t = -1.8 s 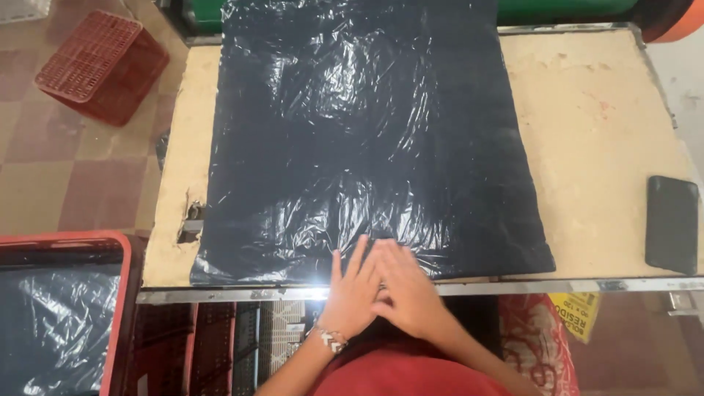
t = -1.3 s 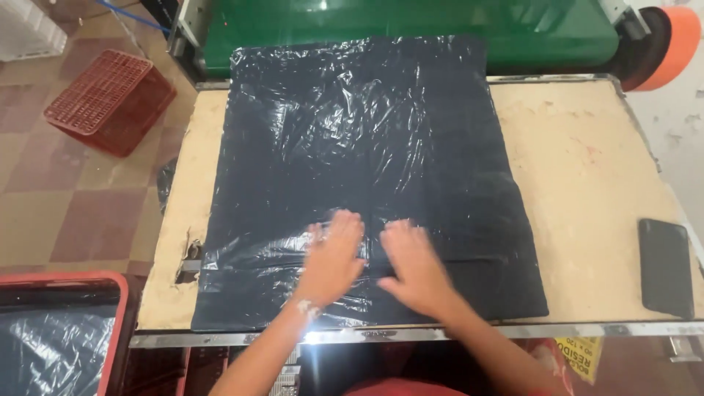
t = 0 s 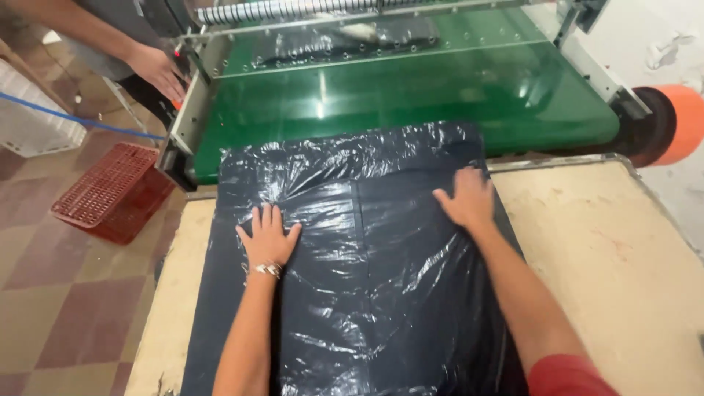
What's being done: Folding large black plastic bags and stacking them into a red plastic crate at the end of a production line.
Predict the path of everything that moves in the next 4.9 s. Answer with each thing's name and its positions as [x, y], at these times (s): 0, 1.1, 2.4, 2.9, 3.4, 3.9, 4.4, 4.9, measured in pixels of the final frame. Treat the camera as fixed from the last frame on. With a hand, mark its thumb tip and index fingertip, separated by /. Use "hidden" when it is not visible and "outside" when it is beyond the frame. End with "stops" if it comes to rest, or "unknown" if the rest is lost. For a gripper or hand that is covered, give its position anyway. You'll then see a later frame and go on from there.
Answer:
bundle of black plastic bags: [352, 264] [370, 313] [369, 329] [374, 284] [385, 353] [382, 350] [383, 343] [380, 338]
left hand: [300, 223]/[280, 207] [237, 248]/[231, 227] [250, 232]/[245, 218] [197, 207]/[209, 202] outside outside/[345, 363] outside/[220, 369] [370, 318]/[352, 278]
right hand: [437, 187]/[460, 170] [496, 237]/[499, 229] [462, 208]/[466, 192] [528, 170]/[523, 165] outside [416, 391]/[410, 361] [494, 369]/[517, 325] [387, 304]/[400, 267]

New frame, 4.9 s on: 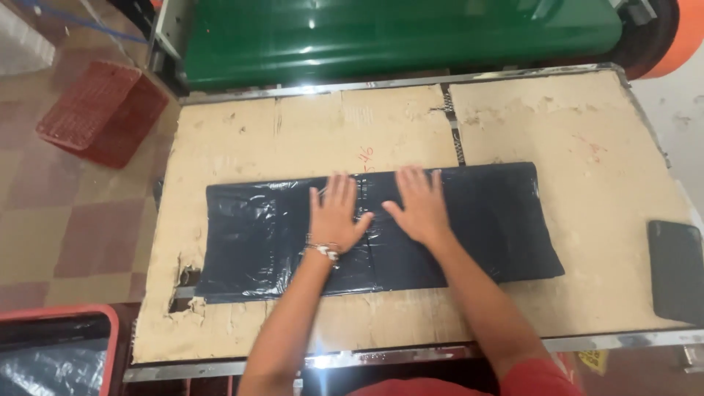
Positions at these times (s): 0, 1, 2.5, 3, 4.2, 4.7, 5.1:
bundle of black plastic bags: [376, 231] [380, 251] [458, 233] [454, 230] [449, 247] [465, 243] [358, 277]
left hand: [368, 213]/[352, 179] [284, 334]/[282, 335] [421, 258]/[422, 229] [426, 300]/[430, 247] [457, 304]/[449, 241] [455, 182]/[432, 167] [324, 255]/[317, 221]
right hand: [384, 202]/[397, 170] [325, 338]/[326, 294] [437, 303]/[468, 267] [422, 321]/[437, 283] [449, 235]/[447, 203] [531, 221]/[546, 203] unknown

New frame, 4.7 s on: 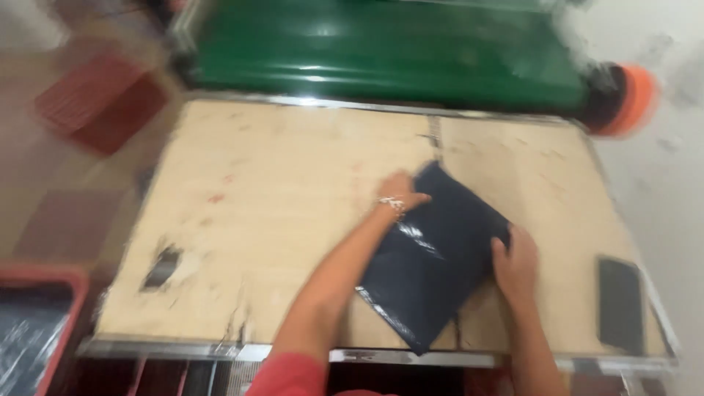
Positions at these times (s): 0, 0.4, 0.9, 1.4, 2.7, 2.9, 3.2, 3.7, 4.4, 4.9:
bundle of black plastic bags: [435, 253] [326, 258] outside outside outside stops
bundle of black plastic bags: hidden [161, 16] [161, 16] [161, 16] [161, 16] [307, 47] [316, 86] outside outside outside
left hand: [430, 196]/[411, 183] [307, 228]/[303, 202] outside outside [290, 113]/[303, 119] [294, 104]/[304, 112] [292, 112]/[298, 114] outside [217, 298]/[222, 265] [142, 394]/[140, 390]

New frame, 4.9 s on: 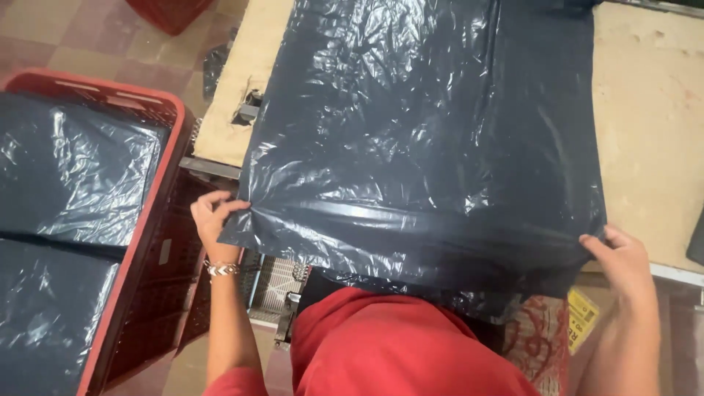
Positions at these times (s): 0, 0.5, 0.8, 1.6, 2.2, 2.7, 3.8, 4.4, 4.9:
bundle of black plastic bags: [429, 143] [440, 131] [445, 144] outside [477, 9] [472, 40] [457, 64] [444, 39] [449, 42]
left hand: [248, 210]/[249, 204] [247, 191]/[250, 188] [232, 128]/[230, 124] [294, 73]/[273, 93] [275, 105]/[266, 104] [420, 201]/[427, 168] [420, 51]/[416, 19] [435, 19]/outside outside
right hand: [583, 238]/[580, 239] [599, 237]/[611, 212] [680, 263]/[685, 243] [616, 120]/[603, 145] [609, 163]/[618, 167] [445, 218]/[460, 178] [478, 70]/[497, 40] outside outside

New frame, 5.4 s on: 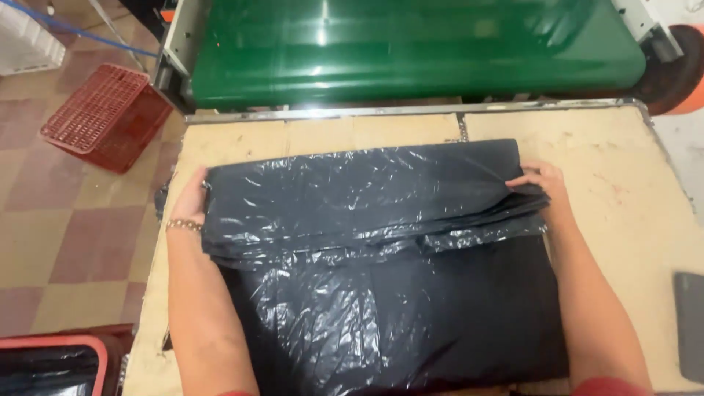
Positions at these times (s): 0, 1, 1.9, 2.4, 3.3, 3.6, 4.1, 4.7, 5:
bundle of black plastic bags: [380, 264] [371, 279] [392, 258] [406, 275] [405, 290] [408, 285] [402, 277] [400, 289] [402, 346]
left hand: [204, 175]/[219, 177] [294, 184]/[283, 159] [229, 168]/[233, 164] [182, 235]/[188, 242] [379, 339]/[376, 298] [298, 300]/[273, 272] [346, 249]/[319, 214] [289, 370]/[288, 367] [369, 355]/[375, 356]
right hand: [513, 184]/[507, 181] [431, 175]/[440, 147] [526, 132]/[519, 122] [606, 213]/[609, 217] [392, 341]/[396, 292] [473, 290]/[498, 253] [453, 236]/[471, 206] [345, 380]/[343, 331] outside/[385, 382]

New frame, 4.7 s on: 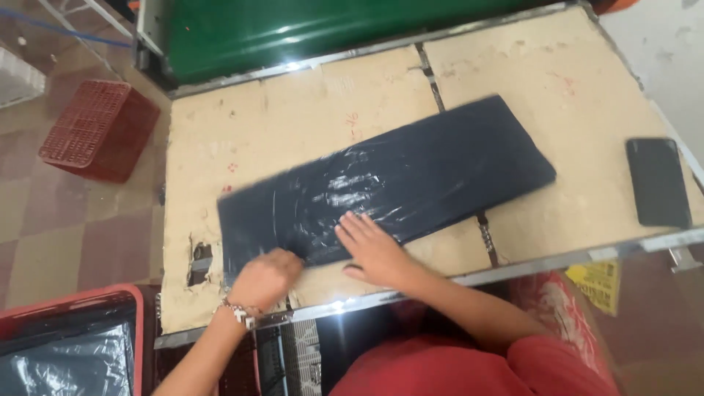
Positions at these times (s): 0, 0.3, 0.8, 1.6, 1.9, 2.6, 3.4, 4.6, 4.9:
bundle of black plastic bags: [383, 192] [391, 237] [430, 188] [362, 183] outside outside outside hidden hidden
left hand: [299, 276]/[298, 275] [359, 237]/[368, 245] [354, 196]/[347, 203] [311, 223]/[291, 202] outside outside outside [354, 167]/[356, 173] [355, 168]/[356, 175]
right hand: [348, 276]/[339, 235] [392, 285]/[385, 278] [445, 250]/[450, 251] [400, 228]/[419, 187] outside/[158, 368] outside outside [431, 178]/[430, 156] [431, 180]/[429, 160]

